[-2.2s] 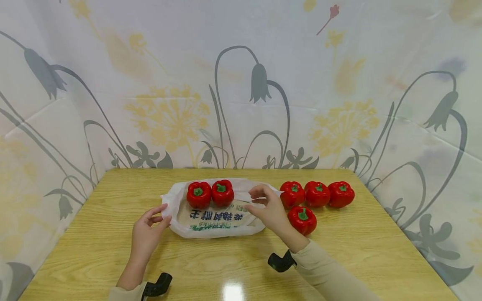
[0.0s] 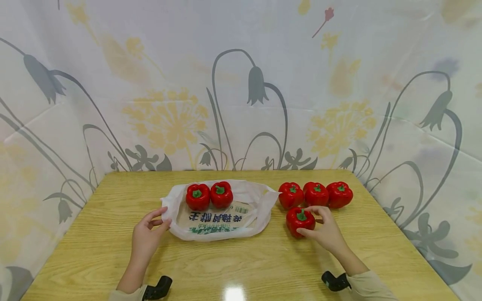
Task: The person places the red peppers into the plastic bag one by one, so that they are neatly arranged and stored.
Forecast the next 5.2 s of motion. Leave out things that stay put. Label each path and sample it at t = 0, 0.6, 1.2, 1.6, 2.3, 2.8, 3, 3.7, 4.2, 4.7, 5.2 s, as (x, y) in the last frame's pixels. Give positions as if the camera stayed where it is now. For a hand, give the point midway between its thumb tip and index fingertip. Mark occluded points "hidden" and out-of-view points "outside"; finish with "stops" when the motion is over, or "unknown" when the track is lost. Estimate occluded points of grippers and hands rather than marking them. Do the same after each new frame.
red bell pepper: (300, 222) (300, 222) (301, 222) (300, 221) (298, 214) (291, 210) (287, 208) (272, 205) (257, 203) (252, 197) (248, 191)
right hand: (303, 218) (304, 221) (304, 221) (304, 219) (301, 213) (296, 209) (292, 208) (276, 204) (262, 202) (256, 196) (252, 190)

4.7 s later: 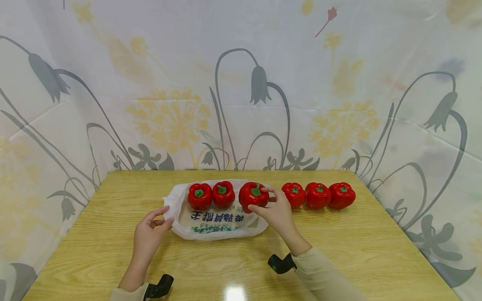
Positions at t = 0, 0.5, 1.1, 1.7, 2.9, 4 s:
red bell pepper: (254, 197) (250, 191) (248, 184) (244, 187) (245, 194) (245, 194)
right hand: (258, 196) (254, 190) (250, 181) (247, 186) (251, 195) (259, 194)

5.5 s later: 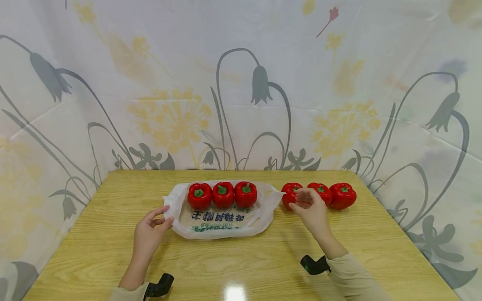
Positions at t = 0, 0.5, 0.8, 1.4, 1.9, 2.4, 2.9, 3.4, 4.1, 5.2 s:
red bell pepper: (343, 196) (343, 196) (343, 196) (343, 196) (343, 196) (343, 196) (343, 196) (342, 195) (344, 194) (348, 185)
right hand: (294, 197) (309, 198) (317, 198) (331, 199) (341, 201) (351, 200) (350, 197) (347, 194) (349, 191) (355, 182)

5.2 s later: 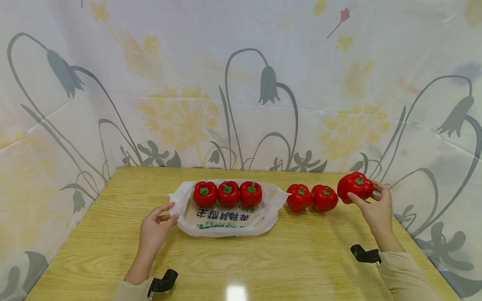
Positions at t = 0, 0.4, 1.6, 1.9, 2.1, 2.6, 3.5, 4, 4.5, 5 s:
red bell pepper: (355, 188) (351, 185) (322, 181) (312, 182) (306, 182) (293, 184) (270, 189) (257, 193) (246, 197) (230, 203)
right hand: (362, 185) (359, 182) (329, 179) (319, 179) (313, 180) (301, 181) (277, 187) (266, 190) (252, 195) (238, 200)

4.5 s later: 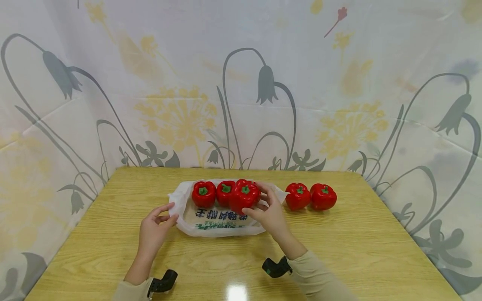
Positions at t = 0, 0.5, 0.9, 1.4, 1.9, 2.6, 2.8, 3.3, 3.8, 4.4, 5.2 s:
red bell pepper: (245, 196) (229, 203) (221, 206) (209, 213) (204, 214) stops
right hand: (251, 194) (237, 200) (228, 203) (216, 211) (212, 211) (212, 210) (216, 209) (224, 207) (235, 207) (250, 206) (270, 205)

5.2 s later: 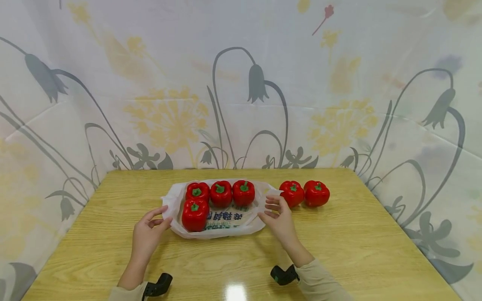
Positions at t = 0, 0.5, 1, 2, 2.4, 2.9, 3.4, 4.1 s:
right hand: (264, 204) (274, 203) (284, 203) (304, 202) (312, 200) (320, 197) (327, 195) (323, 190)

